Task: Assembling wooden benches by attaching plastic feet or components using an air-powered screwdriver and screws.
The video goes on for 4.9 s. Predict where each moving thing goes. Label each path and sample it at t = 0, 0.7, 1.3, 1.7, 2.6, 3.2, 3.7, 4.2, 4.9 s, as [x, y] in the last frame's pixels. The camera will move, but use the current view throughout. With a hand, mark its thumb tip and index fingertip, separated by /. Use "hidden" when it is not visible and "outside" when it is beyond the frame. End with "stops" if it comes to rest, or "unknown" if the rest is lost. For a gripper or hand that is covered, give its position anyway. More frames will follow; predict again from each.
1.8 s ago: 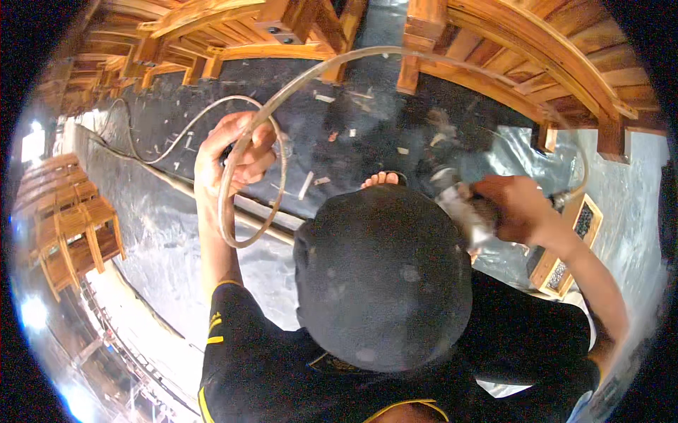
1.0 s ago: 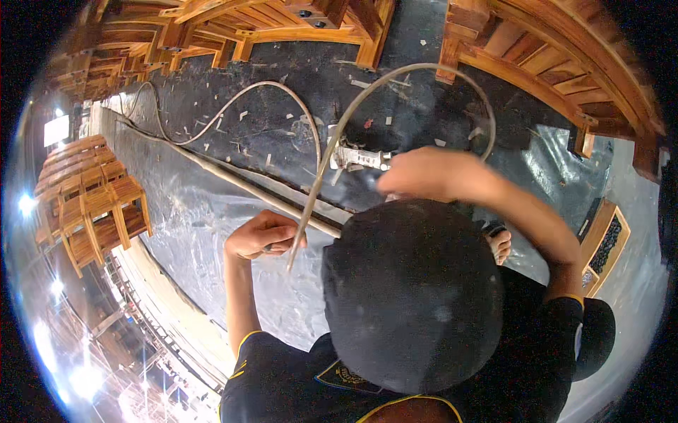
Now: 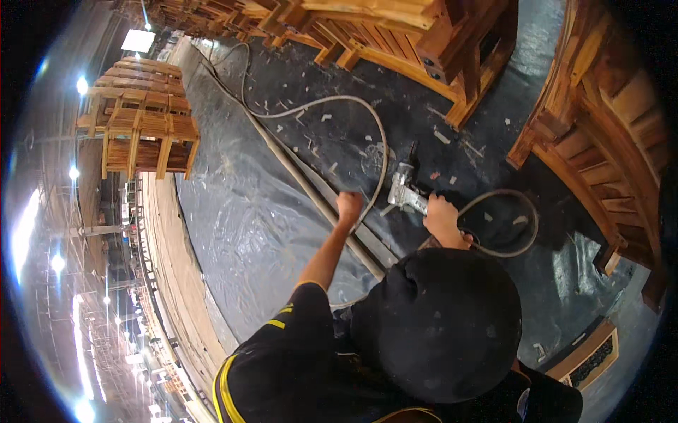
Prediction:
silver air-powered screwdriver: [406, 192] [408, 184] [417, 106] [338, 76] hidden hidden hidden hidden [535, 286]
long beige air hose: [371, 201] [389, 202] [323, 128] [353, 152] [259, 217] [252, 172] [205, 232] [335, 186] [321, 175]
handful of black plastic feet: hidden hidden hidden hidden [387, 142] [323, 168] hidden hidden hidden
left hand: [358, 194]/[358, 199] [385, 248]/[388, 256] [316, 263]/[325, 260] [236, 217]/[248, 216] [394, 105]/[416, 106] [325, 133]/[341, 132] [197, 227]/[194, 227] [310, 204]/[306, 203] [419, 175]/[429, 181]
right hand: [431, 217]/[436, 205] [417, 205]/[421, 183] [398, 165]/[404, 120] [291, 169]/[310, 105] outside [462, 413]/[466, 396] outside/[444, 422] outside [524, 302]/[537, 297]

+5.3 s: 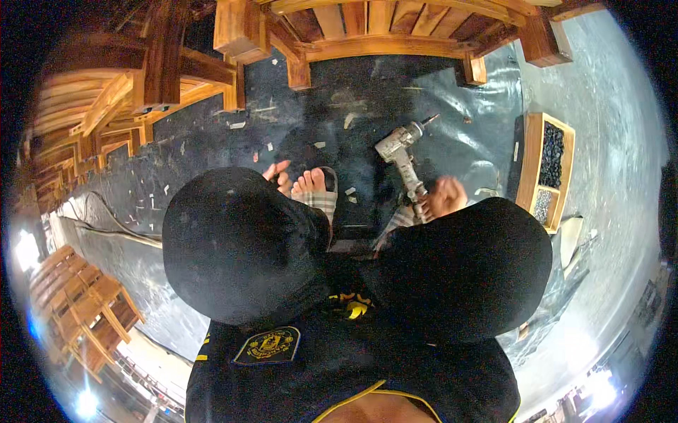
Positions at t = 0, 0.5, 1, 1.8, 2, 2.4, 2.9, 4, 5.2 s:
silver air-powered screwdriver: [398, 146] [419, 153] [419, 151] [401, 166] [397, 169] [385, 180] [333, 180] [320, 167] [321, 165]
long beige air hose: [122, 231] [122, 231] [499, 241] [263, 322] [255, 365] [205, 285] [496, 159] [494, 169] [499, 173]
handful of black plastic feet: hidden [307, 158] [331, 159] hidden hidden hidden [306, 134] [292, 123] [293, 126]
left hand: [271, 165]/[283, 168] [308, 133]/[321, 143] [335, 144]/[349, 147] [272, 318]/[275, 320] [253, 343]/[257, 337] [238, 226]/[249, 229] [312, 112]/[319, 126] [306, 105]/[311, 121] [307, 108]/[311, 121]
right hand: [436, 173]/[430, 170] [457, 213]/[449, 207] [422, 177]/[432, 159] [406, 155]/[376, 141] [398, 164]/[370, 152] [412, 167]/[386, 159] [358, 186]/[349, 166] [342, 175]/[333, 157] [346, 173]/[335, 156]

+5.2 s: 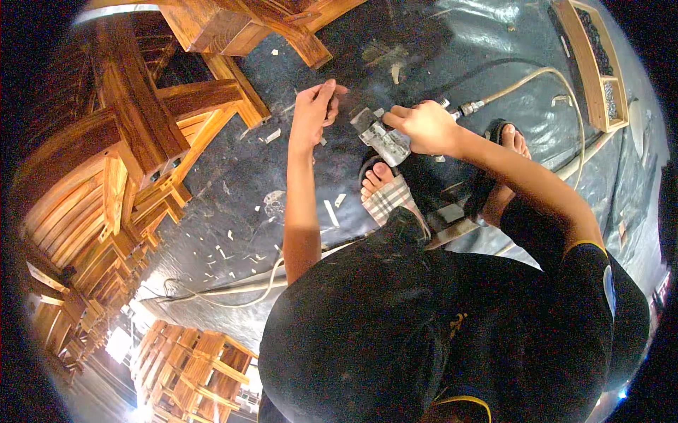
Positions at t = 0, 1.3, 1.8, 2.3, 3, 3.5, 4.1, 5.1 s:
silver air-powered screwdriver: [381, 136] [382, 137] [382, 137] [381, 138] [380, 139] [379, 138] [375, 126] [367, 114]
handful of black plastic feet: [327, 109] [311, 101] [322, 102] [323, 102] [321, 105] [318, 107] [323, 95] [316, 86]
black plastic foot with screw: hidden hidden hidden hidden hidden [333, 91] [340, 78] [328, 66]
left hand: [333, 82]/[344, 94] [307, 84]/[325, 79] [317, 77]/[331, 85] [328, 78]/[335, 87] [328, 83]/[333, 90] [328, 84]/[333, 89] [336, 75]/[340, 81] [324, 67]/[334, 65]
right hand: [413, 134]/[393, 120] [415, 136]/[392, 120] [413, 136]/[392, 121] [413, 136]/[392, 122] [411, 137]/[390, 123] [410, 137]/[388, 123] [402, 125]/[387, 112] [396, 115]/[376, 98]

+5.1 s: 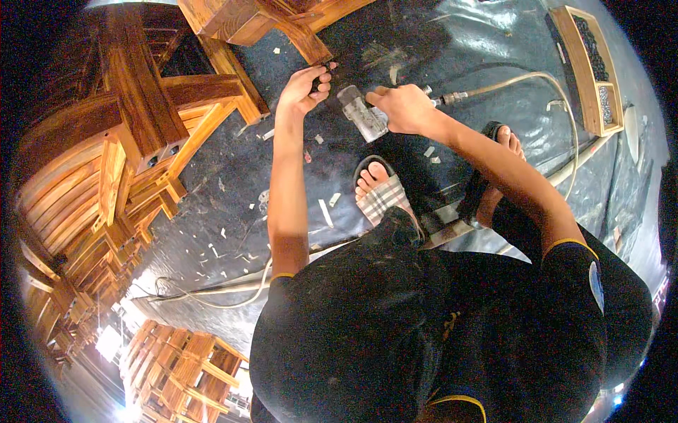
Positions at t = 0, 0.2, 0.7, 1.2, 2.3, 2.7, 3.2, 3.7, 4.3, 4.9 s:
silver air-powered screwdriver: [364, 114] [364, 114] [361, 116] [363, 113] [362, 109] [362, 109] [361, 109] [363, 110] [369, 119] [372, 148]
long beige air hose: [553, 80] [554, 80] [553, 83] [548, 77] [544, 75] [544, 75] [546, 76] [547, 77] [542, 75] [542, 59]
handful of black plastic feet: [316, 86] [316, 84] [309, 109] [360, 177] [337, 160] [326, 153] [328, 154] [325, 147] [313, 148] [299, 111]
left hand: [324, 68]/[334, 66] [324, 68]/[334, 67] [314, 91]/[322, 90] [366, 153]/[377, 154] [329, 142]/[347, 135] [319, 136]/[325, 114] [324, 139]/[332, 119] [321, 129]/[325, 110] [295, 128]/[311, 123] [282, 77]/[307, 91]
right hand: [393, 116]/[374, 100] [393, 117]/[376, 100] [390, 118]/[373, 103] [391, 114]/[376, 101] [389, 112]/[375, 97] [389, 112]/[375, 97] [387, 114]/[374, 98] [390, 112]/[376, 99] [399, 119]/[382, 104] [413, 151]/[379, 129]

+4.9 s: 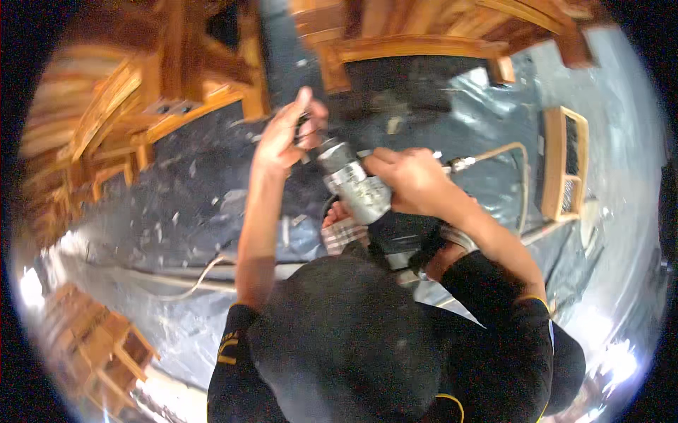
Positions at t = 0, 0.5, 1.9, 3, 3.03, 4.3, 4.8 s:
silver air-powered screwdriver: [356, 184] [332, 182] [351, 167] [351, 175] [349, 177] [358, 182] [356, 186]
long beige air hose: [522, 148] [531, 153] [537, 186] [524, 156] [524, 154] [518, 155] [518, 150]
handful of black plastic feet: [303, 129] [279, 125] hidden hidden hidden [296, 145] [294, 126]
black plastic foot with screw: hidden hidden hidden hidden hidden [304, 124] [307, 102]
left hand: [301, 92]/[316, 114] [291, 87]/[298, 110] [436, 190]/[446, 179] [337, 183]/[335, 178] [337, 183]/[334, 178] [295, 124]/[313, 125] [299, 98]/[313, 109]
right hand: [390, 196]/[369, 170] [370, 188]/[359, 168] [369, 170]/[369, 153] [381, 186]/[366, 162] [383, 187]/[366, 161] [390, 190]/[375, 169] [389, 190]/[374, 172]

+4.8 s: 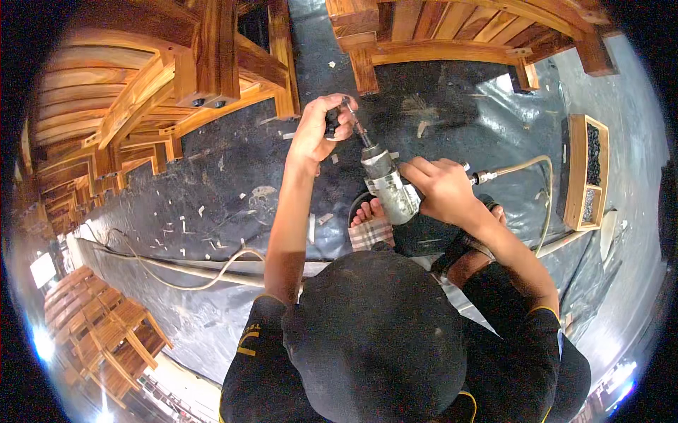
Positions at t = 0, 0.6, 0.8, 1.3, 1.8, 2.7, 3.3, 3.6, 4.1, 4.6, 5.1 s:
silver air-powered screwdriver: [390, 186] [389, 187] [391, 189] [393, 181] [394, 170] [394, 160] [394, 159] [393, 158] [398, 168] stops
handful of black plastic feet: [332, 123] [331, 120] [330, 118] [332, 101] [336, 97] [343, 94] [342, 95] [338, 96] [342, 110] [347, 122] [350, 103]
black plastic foot with screw: [345, 100] [352, 97] [354, 92] [359, 75] [363, 67] [366, 58] stops
left hand: [338, 96]/[351, 108] [346, 94]/[356, 103] [348, 87]/[358, 97] [355, 70]/[365, 81] [359, 60]/[368, 73] [359, 53]/[375, 62] [361, 52]/[378, 60] [358, 52]/[376, 60] [401, 204]/[404, 201] [352, 70]/[376, 72] [359, 54]/[382, 60]
right hand: [421, 192]/[408, 173] [422, 201]/[407, 174] [424, 204]/[410, 176] [426, 196]/[416, 172] [428, 188]/[417, 162] [434, 177]/[415, 148] [431, 179]/[415, 147] [430, 176]/[413, 144] [430, 188]/[416, 153] [428, 184]/[417, 152] [423, 184]/[417, 156]

